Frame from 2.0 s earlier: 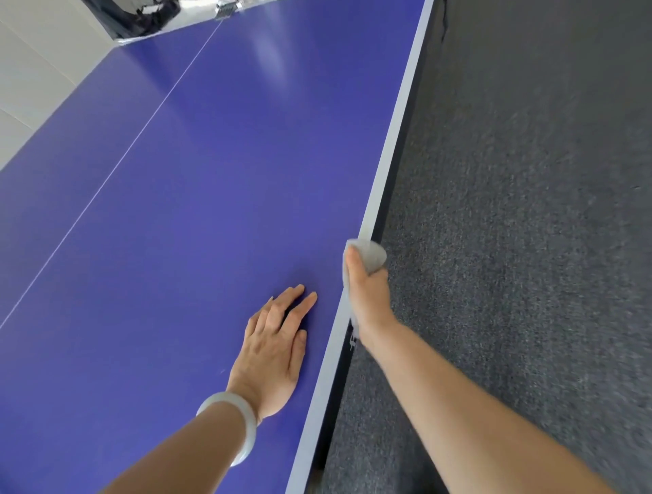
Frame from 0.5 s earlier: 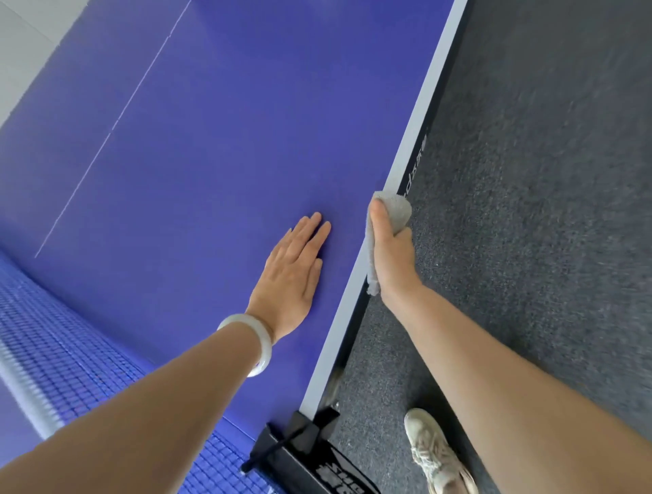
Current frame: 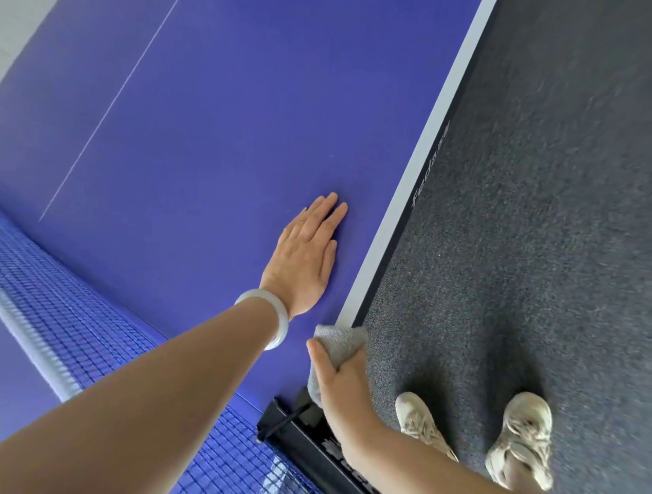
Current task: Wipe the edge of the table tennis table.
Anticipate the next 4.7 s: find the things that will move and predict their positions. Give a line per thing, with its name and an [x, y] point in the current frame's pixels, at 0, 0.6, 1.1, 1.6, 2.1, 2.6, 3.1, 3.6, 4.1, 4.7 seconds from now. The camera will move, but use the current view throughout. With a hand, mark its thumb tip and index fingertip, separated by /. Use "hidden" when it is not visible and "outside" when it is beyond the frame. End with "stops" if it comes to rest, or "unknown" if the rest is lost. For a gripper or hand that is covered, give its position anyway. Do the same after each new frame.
gray cleaning cloth: [335, 348] [321, 349] [380, 210] [410, 157] [412, 147] [408, 162] [450, 79] [444, 82] [474, 7] outside
left hand: [328, 239]/[338, 205] [328, 237]/[339, 206] [335, 217]/[345, 201] [383, 132]/[391, 101] [384, 132]/[390, 101] [388, 128]/[390, 104] [387, 131]/[390, 108] [441, 29]/outside [448, 11]/outside [449, 12]/outside
right hand: [308, 350]/[326, 347] [329, 313]/[357, 301] [383, 179]/[409, 187] [420, 122]/[417, 143] [420, 115]/[419, 135] [420, 129]/[429, 141] [464, 39]/[460, 67] [461, 43]/[463, 65] outside outside

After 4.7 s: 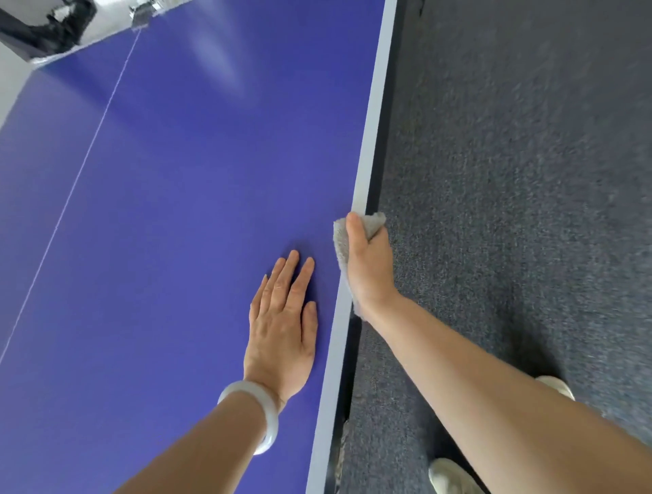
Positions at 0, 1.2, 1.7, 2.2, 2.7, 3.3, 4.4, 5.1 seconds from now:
gray cleaning cloth: [343, 244] [343, 236] [346, 243] [363, 153] [361, 188] [373, 211] [386, 115] [390, 41]
left hand: [307, 302]/[307, 262] [308, 303]/[308, 264] [332, 151]/[325, 123] [336, 147]/[327, 121] [336, 146]/[325, 121] [333, 150]/[325, 124] [352, 95]/[348, 90] [363, 38]/[372, 11]
right hand: [349, 212]/[352, 219] [349, 197]/[354, 218] [348, 203]/[359, 222] [370, 112]/[366, 140] [372, 147]/[362, 182] [384, 172]/[350, 196] [399, 71]/[380, 108] [406, 2]/[391, 36]

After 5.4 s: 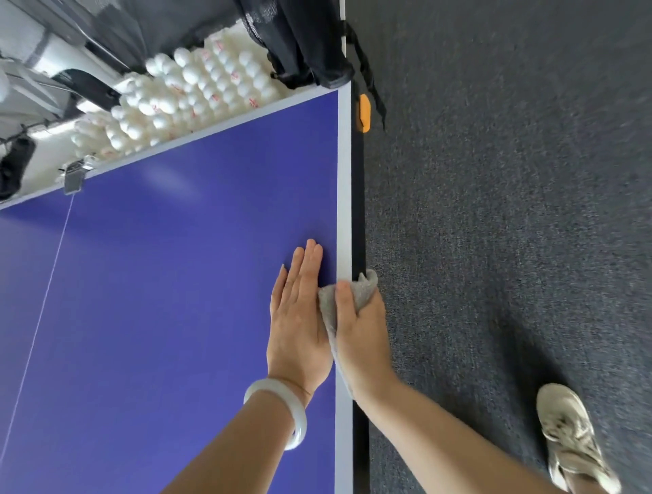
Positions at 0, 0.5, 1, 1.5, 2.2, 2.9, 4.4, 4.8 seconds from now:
gray cleaning cloth: [332, 311] [337, 313] [337, 210] [334, 196] [329, 111] [332, 200] [341, 245] [340, 315]
left hand: [330, 290]/[313, 249] [318, 289]/[309, 248] [311, 283]/[322, 253] [310, 184]/[301, 154] [311, 180]/[301, 153] [309, 180]/[301, 153] [314, 299]/[310, 266] [300, 396]/[293, 348]
right hand: [337, 279]/[347, 272] [341, 280]/[340, 283] [343, 170]/[353, 191] [338, 157]/[349, 174] [330, 93]/[360, 71] [333, 167]/[347, 182] [337, 204]/[352, 223] [337, 277]/[347, 286]

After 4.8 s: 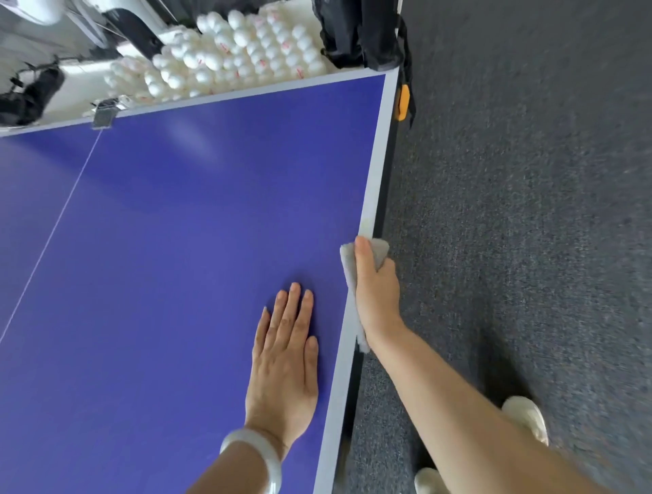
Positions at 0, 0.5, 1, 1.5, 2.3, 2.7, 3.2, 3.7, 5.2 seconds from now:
gray cleaning cloth: [351, 275] [357, 274] [351, 319] [328, 440] outside [322, 458] outside outside outside
left hand: [306, 336]/[305, 295] [301, 334]/[303, 293] [294, 335]/[297, 293] [292, 332]/[296, 292] outside/[268, 458] outside/[270, 462] outside/[269, 462] outside/[270, 459] outside
right hand: [357, 238]/[361, 252] [359, 240]/[363, 256] [350, 288]/[358, 296] [331, 394]/[332, 403] [321, 475]/[325, 464] [327, 427]/[335, 412] outside outside outside

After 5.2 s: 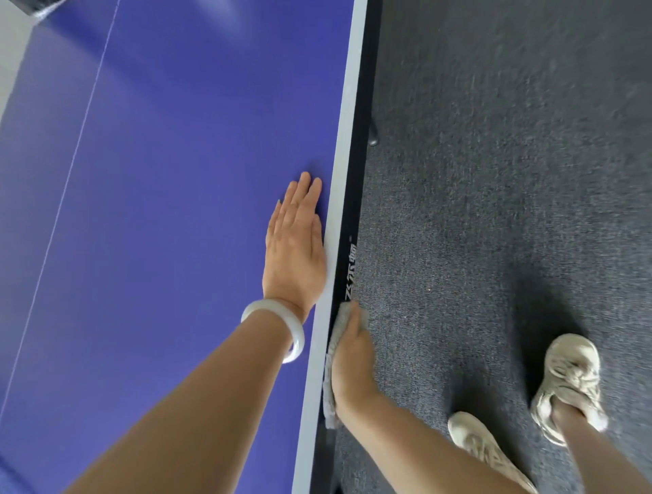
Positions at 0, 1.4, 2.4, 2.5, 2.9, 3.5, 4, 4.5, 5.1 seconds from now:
gray cleaning cloth: [334, 348] [306, 493] [304, 452] [312, 400] [322, 347] [334, 242] [460, 162] outside hidden
left hand: [307, 217]/[311, 182] [275, 405]/[281, 358] [260, 406]/[273, 365] [267, 403]/[273, 363] [281, 404]/[277, 366] [283, 288]/[275, 247] [289, 271]/[262, 242] outside unknown
right hand: [347, 301]/[321, 314] [306, 458]/[316, 429] [305, 413]/[318, 401] [310, 363]/[324, 354] [314, 307]/[335, 304] [330, 195]/[345, 210] [444, 99]/[422, 126] unknown

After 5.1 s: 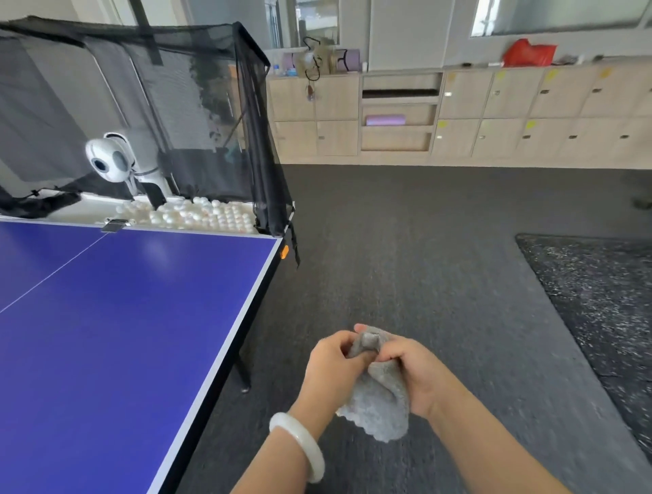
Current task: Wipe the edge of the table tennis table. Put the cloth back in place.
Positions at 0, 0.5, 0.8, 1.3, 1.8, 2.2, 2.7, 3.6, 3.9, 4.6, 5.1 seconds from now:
gray cleaning cloth: [377, 392] [369, 236] [389, 193] [409, 129] [396, 92] [399, 82] [390, 74] [385, 59] [380, 58] [376, 70] [377, 74]
left hand: [375, 352]/[369, 350] [360, 218]/[368, 198] [385, 178]/[396, 165] [403, 120]/[403, 115] [389, 84]/[389, 82] [397, 76]/[402, 73] [384, 66]/[387, 67] [381, 56]/[382, 54] [375, 54]/[376, 54] [372, 68]/[373, 65] [378, 74]/[378, 71]
right hand: [372, 367]/[348, 340] [382, 228]/[380, 225] [393, 180]/[397, 178] [410, 120]/[407, 119] [407, 85]/[397, 86] [406, 77]/[396, 77] [397, 68]/[389, 69] [388, 59]/[388, 53] [383, 55]/[383, 53] [381, 70]/[382, 68] [376, 76]/[377, 73]

